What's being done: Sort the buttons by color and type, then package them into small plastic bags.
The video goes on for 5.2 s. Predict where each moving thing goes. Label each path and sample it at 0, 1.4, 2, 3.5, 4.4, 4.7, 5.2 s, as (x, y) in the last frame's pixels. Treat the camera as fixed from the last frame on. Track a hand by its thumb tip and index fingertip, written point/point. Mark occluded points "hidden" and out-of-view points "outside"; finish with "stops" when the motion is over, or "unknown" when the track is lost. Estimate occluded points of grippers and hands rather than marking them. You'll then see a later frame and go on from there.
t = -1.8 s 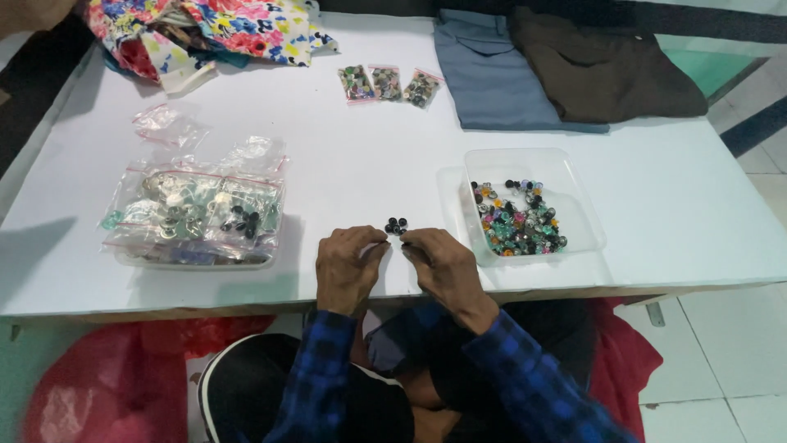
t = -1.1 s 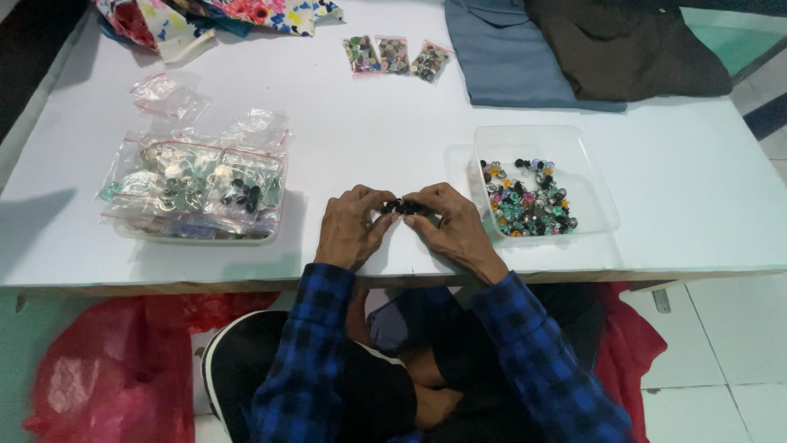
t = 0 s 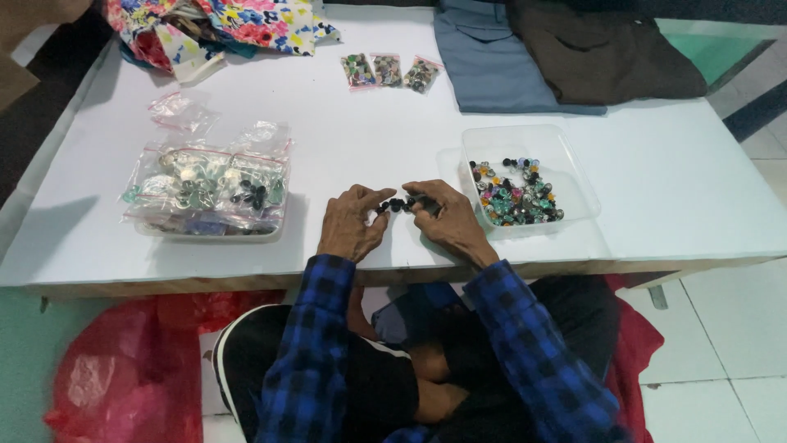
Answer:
cluster of black buttons: (395, 204) (435, 221) (435, 221) (404, 232) hidden hidden hidden
small clear zip bag: (262, 137) (262, 137) (262, 137) (262, 137) (262, 137) (262, 137) (281, 163)
left hand: (384, 213)/(393, 192) (397, 212)/(396, 196) (510, 211)/(510, 193) (389, 247)/(387, 229) (357, 235)/(349, 218) (363, 241)/(349, 215) (359, 236)/(350, 215)
right hand: (414, 211)/(406, 185) (416, 220)/(411, 206) (544, 175)/(531, 170) (406, 242)/(415, 214) (346, 188)/(346, 177) (297, 167)/(270, 140) (309, 162)/(304, 161)

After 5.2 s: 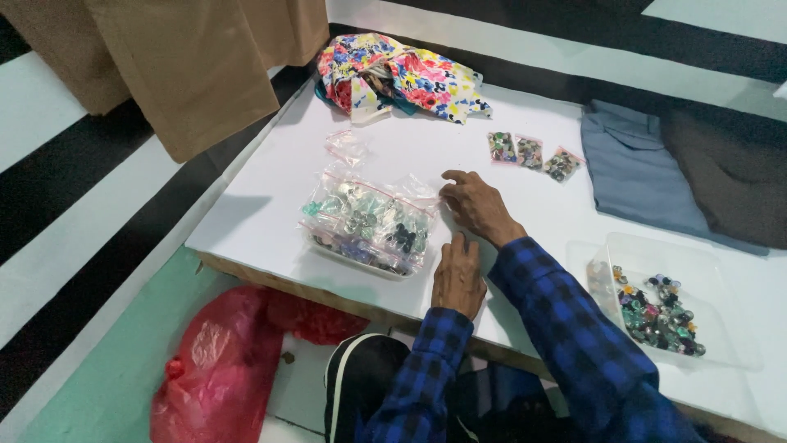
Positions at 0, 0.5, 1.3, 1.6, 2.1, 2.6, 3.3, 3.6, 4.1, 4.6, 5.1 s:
small clear zip bag: (419, 192) (483, 186) (521, 209) (537, 213) (534, 225) (523, 215) (534, 229) (533, 236) (526, 247) (546, 254) (536, 263)
left hand: (475, 275)/(473, 254) (479, 240)/(474, 228) (517, 234)/(507, 236) (543, 244)/(550, 233) (538, 236)/(543, 237) (531, 241)/(530, 238) (524, 236)/(531, 236) (520, 236)/(522, 236) (518, 242)/(516, 229) (540, 272)/(556, 251) (530, 251)/(533, 250)
right hand: (447, 198)/(442, 195) (504, 193)/(492, 189) (543, 225)/(543, 219) (557, 231)/(548, 222) (564, 231)/(549, 226) (547, 239)/(546, 209) (554, 252)/(537, 228) (554, 250)/(539, 235) (548, 266)/(534, 256) (570, 263)/(551, 253) (557, 260)/(559, 233)

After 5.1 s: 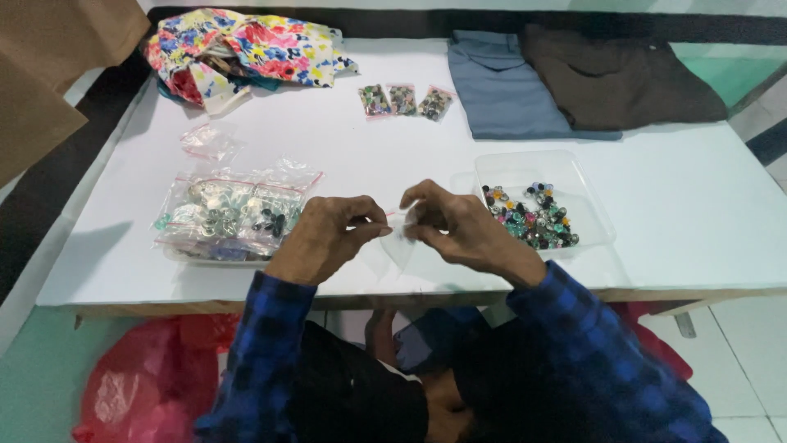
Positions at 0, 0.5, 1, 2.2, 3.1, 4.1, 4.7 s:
cluster of black buttons: (407, 234) (407, 231) (403, 234) (398, 239) (393, 237) (364, 250) (350, 246)
small clear zip bag: (397, 240) (373, 240) (372, 241) (364, 241) (362, 231) (367, 236) (356, 231)
left hand: (383, 232)/(385, 230) (363, 234)/(365, 222) (360, 237)/(362, 230) (354, 243)/(350, 225) (353, 235)/(347, 204) (363, 239)/(356, 203) (347, 232)/(340, 199)
right hand: (411, 233)/(402, 207) (417, 237)/(411, 220) (423, 235)/(416, 227) (411, 232)/(401, 226) (395, 246)/(392, 228) (367, 219)/(359, 194) (400, 227)/(394, 222)

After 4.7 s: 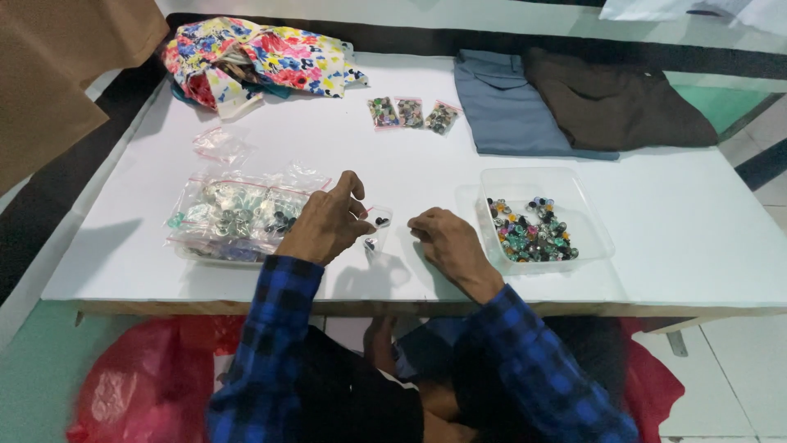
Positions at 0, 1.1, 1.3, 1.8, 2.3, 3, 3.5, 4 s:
cluster of black buttons: (370, 245) (380, 243) (392, 236) (393, 244) (397, 240) (395, 217) (397, 218) (401, 219)
small clear zip bag: (375, 231) (386, 228) (399, 220) (397, 229) (402, 228) (403, 208) (403, 208) (410, 207)
left hand: (366, 232)/(361, 199) (380, 231)/(371, 200) (396, 223)/(378, 196) (411, 215)/(394, 214) (400, 207)/(391, 208) (395, 220)/(366, 181) (386, 211)/(368, 184) (393, 211)/(390, 204)
right hand: (415, 230)/(409, 225) (395, 213)/(390, 175) (392, 239)/(412, 174) (412, 218)/(411, 181) (415, 202)/(412, 197) (421, 193)/(423, 190) (425, 190)/(424, 191) (428, 190)/(428, 192)

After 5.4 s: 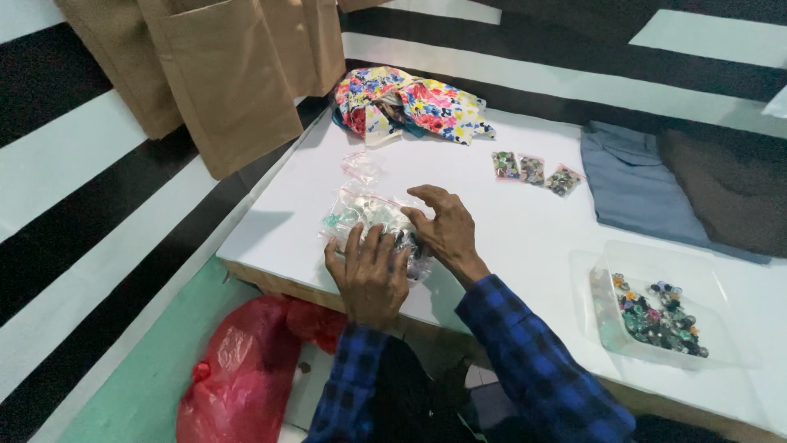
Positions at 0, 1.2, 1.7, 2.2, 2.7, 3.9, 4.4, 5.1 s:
left hand: (409, 245)/(393, 237) (456, 265)/(450, 257) (646, 305)/(658, 293) (608, 300)/(632, 292) (623, 291)/(638, 286) (644, 291)/(675, 279) (638, 295)/(668, 282) (658, 304)/(670, 296)
right hand: (404, 207)/(411, 191) (457, 228)/(454, 219) (680, 318)/(655, 312) (700, 305)/(663, 291) (684, 319)/(667, 304) (697, 297)/(685, 292) (683, 324)/(665, 306) (699, 301)/(684, 291)

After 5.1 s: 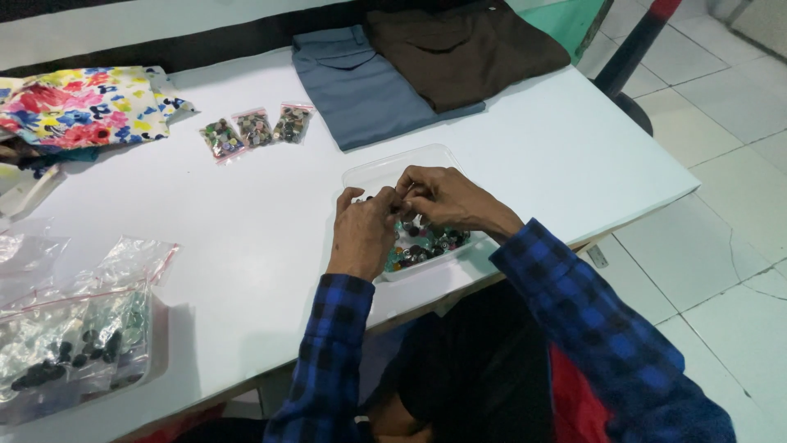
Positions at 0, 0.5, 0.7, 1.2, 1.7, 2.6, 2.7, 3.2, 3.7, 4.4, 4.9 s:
round black button: hidden hidden hidden hidden hidden (283, 284) (283, 285) (282, 283) (286, 292) (299, 293) (299, 293)
left hand: (392, 219)/(397, 205) (393, 208)/(399, 199) (389, 209)/(395, 199) (390, 210)/(393, 201) (388, 200)/(392, 191) (276, 299)/(269, 284) (277, 299)/(266, 283) (273, 293)/(268, 281) (279, 296)/(267, 280) (374, 232)/(398, 212) (379, 219)/(392, 203)
right hand: (406, 205)/(395, 201) (421, 218)/(411, 210) (414, 207)/(403, 201) (410, 200)/(397, 193) (401, 192)/(387, 180) (284, 292)/(281, 272) (284, 293)/(281, 274) (286, 287)/(281, 273) (290, 305)/(281, 284) (430, 214)/(408, 196) (439, 211)/(432, 210)

